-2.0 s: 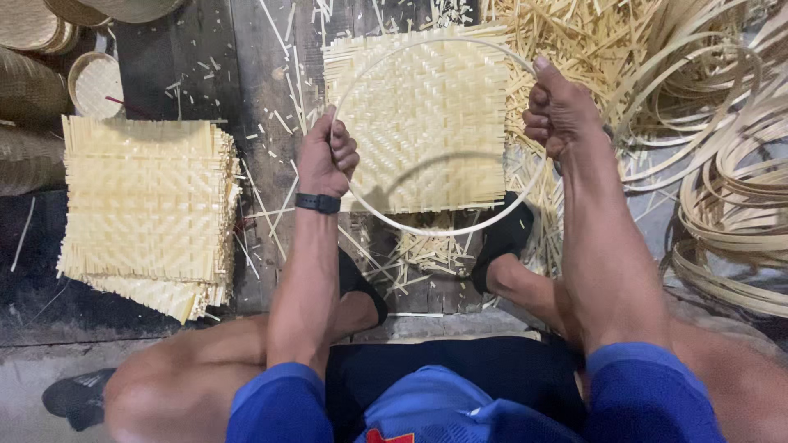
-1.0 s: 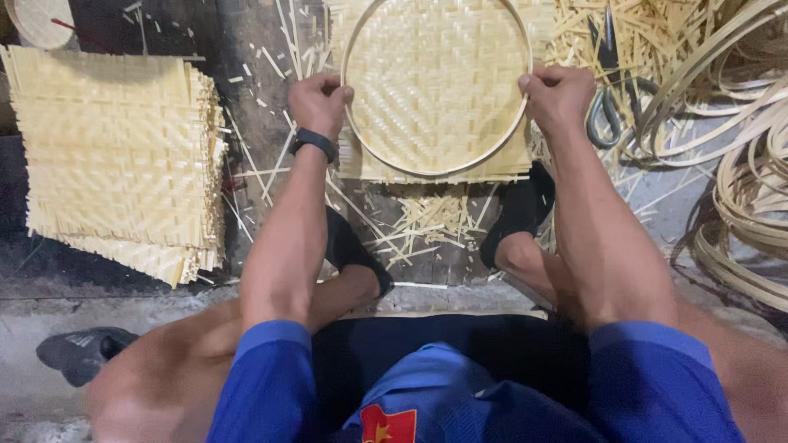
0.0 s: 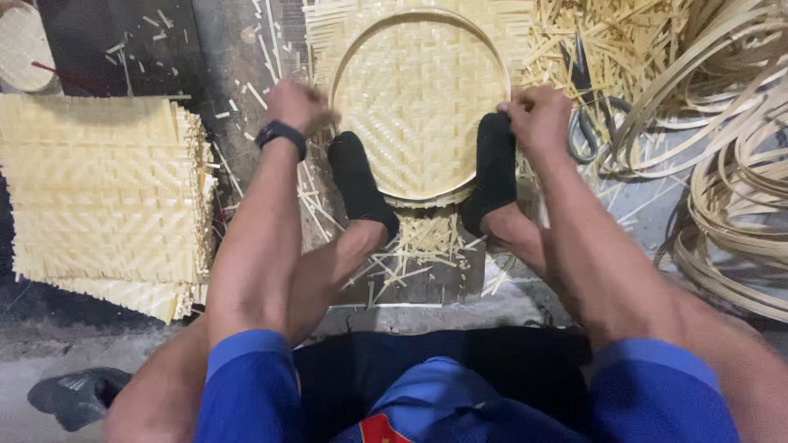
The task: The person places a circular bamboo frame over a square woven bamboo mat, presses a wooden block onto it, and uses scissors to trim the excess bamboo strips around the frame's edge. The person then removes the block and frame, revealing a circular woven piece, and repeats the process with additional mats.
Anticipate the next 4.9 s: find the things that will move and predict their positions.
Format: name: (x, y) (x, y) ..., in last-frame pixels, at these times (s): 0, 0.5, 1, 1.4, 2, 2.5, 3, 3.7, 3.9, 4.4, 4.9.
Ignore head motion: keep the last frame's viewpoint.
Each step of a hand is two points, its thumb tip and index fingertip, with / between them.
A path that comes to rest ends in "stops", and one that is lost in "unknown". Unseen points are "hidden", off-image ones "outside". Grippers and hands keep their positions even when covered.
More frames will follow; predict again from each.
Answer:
circular bamboo hoop: (420, 106) (430, 94) (426, 107) (424, 117) (423, 127) (427, 134) (425, 119) (423, 123) (413, 108) (408, 135) (415, 113)
woven bamboo mat: (420, 103) (430, 95) (426, 108) (423, 117) (423, 124) (427, 134) (421, 120) (423, 123) (413, 107) (408, 132) (415, 113)
left hand: (334, 114)/(320, 102) (407, 6)/(402, 12) (408, 7)/(403, 18) (408, 21)/(388, 38) (405, 18)/(387, 36) (388, 14)/(364, 1) (327, 49)/(340, 87) (340, 69)/(340, 98) (350, 98)/(312, 87) (319, 113)/(326, 126) (246, 72)/(283, 51)
right hand: (500, 108)/(513, 101) (419, 183)/(394, 141) (445, 6)/(455, 28) (497, 44)/(493, 73) (495, 45)/(490, 69) (381, 9)/outside (331, 32)/(388, 49) (391, 205)/(381, 172) (431, 176)/(431, 170) (501, 103)/(496, 122) (569, 77)/(529, 77)

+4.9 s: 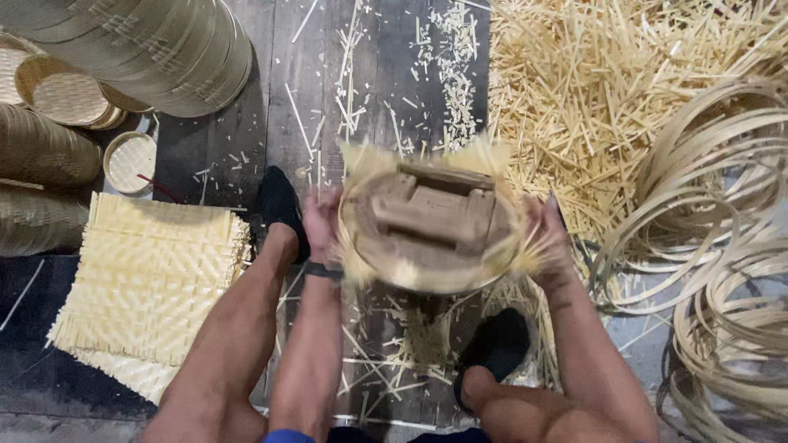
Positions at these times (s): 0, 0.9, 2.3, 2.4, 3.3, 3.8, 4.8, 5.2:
circular bamboo hoop: (431, 228) (439, 242) (428, 244) (428, 245) (430, 245) (434, 249) stops
woven bamboo mat: (431, 228) (441, 244) (428, 244) (428, 245) (429, 249) stops
round wooden block: (431, 221) (438, 242) (428, 243) (428, 244) (430, 244) (434, 248) stops
large metal scissors: (564, 228) (564, 228) (521, 266) (542, 269) (507, 244) (498, 229) (501, 234) (501, 252)
left hand: (311, 192)/(339, 180) (412, 254)/(404, 220) (464, 255)/(443, 216) (462, 261)/(443, 217) (453, 279)/(461, 232) (443, 290)/(466, 248) (452, 290)/(442, 243) (448, 294)/(445, 246)
right hand: (550, 208)/(521, 207) (449, 243)/(445, 209) (506, 280)/(505, 288) (520, 281)/(528, 288) (511, 253)/(524, 246) (502, 240)/(521, 230) (504, 243)/(521, 244) (500, 262)/(520, 248)

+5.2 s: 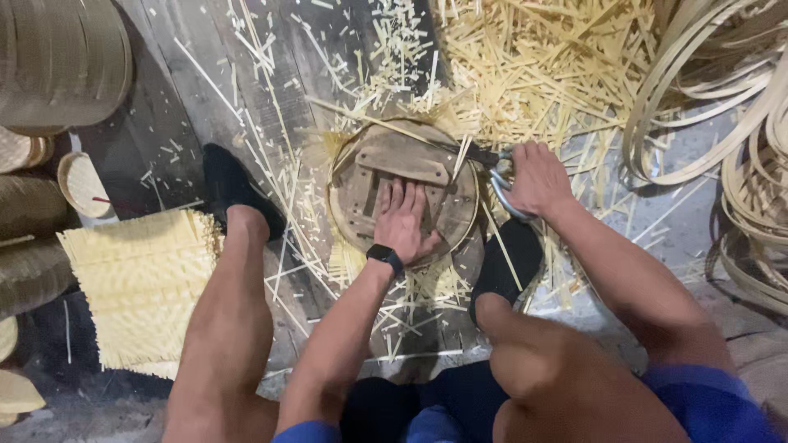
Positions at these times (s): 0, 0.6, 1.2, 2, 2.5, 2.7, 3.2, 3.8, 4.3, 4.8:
large metal scissors: (492, 162) (475, 146) (497, 149) (486, 142) (495, 149) (458, 134) (470, 130) (490, 136) (498, 124) (470, 119)
left hand: (436, 233)/(419, 181) (428, 237)/(412, 184) (418, 210)/(386, 164) (431, 226)/(417, 168) (434, 225)/(414, 169) (451, 179)/(391, 165) (452, 207)/(406, 166) (454, 230)/(425, 177) (434, 246)/(428, 187) (413, 260)/(430, 201)
right hand: (492, 176)/(516, 150) (485, 156)/(509, 142) (505, 167)/(529, 154) (504, 152)/(521, 148) (505, 161)/(524, 143) (474, 156)/(495, 128) (490, 156)/(502, 138) (504, 145)/(522, 137) (507, 129)/(526, 129) (477, 133)/(500, 119)

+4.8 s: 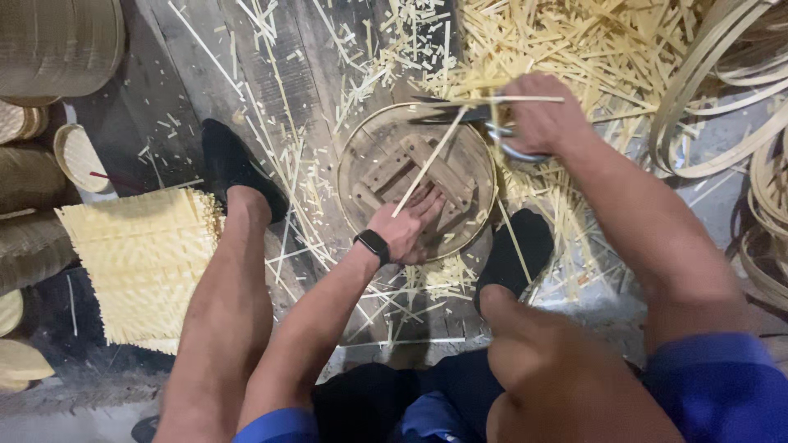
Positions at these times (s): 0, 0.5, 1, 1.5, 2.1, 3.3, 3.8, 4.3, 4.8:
circular bamboo hoop: (416, 182) (417, 184) (432, 199) (427, 191) (420, 184) (393, 174) (380, 137) (325, 12) outside
woven bamboo mat: (416, 182) (417, 184) (432, 199) (427, 191) (420, 184) (393, 174) (382, 140) (325, 12) outside
round wooden block: (416, 182) (417, 184) (435, 201) (427, 192) (422, 184) (403, 155) (490, 166) (540, 198) (446, 141)
large metal scissors: (486, 114) (595, 67) (586, 79) stops
woven bamboo mat: (140, 267) (140, 267) (140, 267) (140, 267) (140, 267) (140, 267) (140, 267) (140, 267) (138, 296)
left hand: (419, 257)/(439, 196) (437, 208)/(439, 196) (454, 126)/(450, 114) (375, 140)/(367, 146) (351, 204)/(352, 210) (370, 217)/(363, 221) (341, 187)/(355, 187) (344, 120)/(348, 106) (218, 241)/(135, 223)
right hand: (492, 127)/(516, 114) (560, 93)/(624, 68) (501, 185)/(507, 190) (516, 190)/(520, 196) (494, 205)/(497, 205) (448, 186)/(457, 152) (541, 177)/(507, 151) (614, 202)/(574, 180) (535, 182)/(504, 171)

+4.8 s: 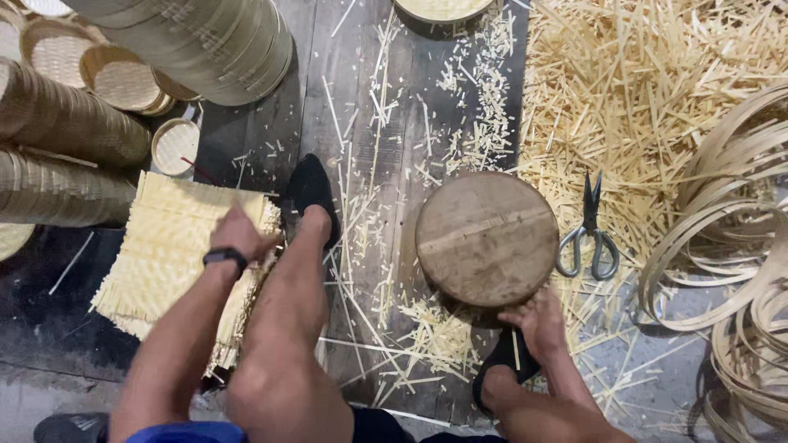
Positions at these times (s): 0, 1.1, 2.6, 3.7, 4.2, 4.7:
round wooden block: (486, 239) (458, 224) hidden hidden hidden hidden
woven bamboo mat: (182, 256) (199, 241) (465, 228) (470, 218) (461, 222) (459, 229)
left hand: (281, 240)/(230, 197) (269, 283)/(236, 260) (409, 245)/(397, 226) (401, 227)/(400, 229) (401, 228)/(390, 230) (415, 206)/(385, 177)
right hand: (549, 286)/(524, 274) (485, 314)/(482, 324) (516, 253)/(530, 258) (457, 264)/(467, 228) (677, 272)/(707, 267) (750, 321)/(751, 321)

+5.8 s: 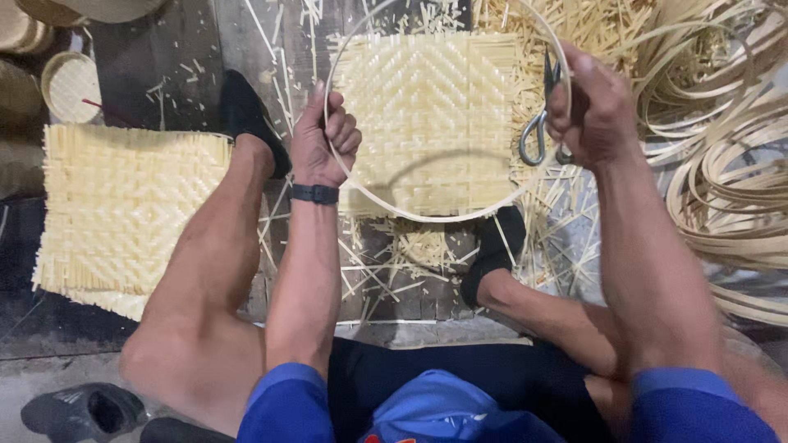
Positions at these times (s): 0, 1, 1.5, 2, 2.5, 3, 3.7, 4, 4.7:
woven bamboo mat: (426, 123) (426, 123) (426, 123) (426, 123) (433, 106) (428, 106) (428, 126) (427, 129) (422, 143)
circular bamboo hoop: (448, 101) (419, 119) (421, 121) (421, 123) (434, 116) (430, 116) (428, 128) (427, 131) (427, 144)
left hand: (316, 90)/(332, 107) (338, 130)/(335, 115) (345, 132)/(341, 123) (346, 135)/(341, 127) (424, 35)/(418, 22) (417, 18)/(408, 40) (420, 23)/(399, 39) (418, 27)/(400, 42) (352, 82)/(355, 105)
right hand: (582, 62)/(555, 50) (494, 114)/(497, 108) (497, 116)/(503, 112) (497, 123)/(498, 123) (391, 201)/(390, 155) (444, 47)/(445, 31) (486, 49)/(483, 77) (489, 47)/(487, 76) (350, 68)/(377, 64)

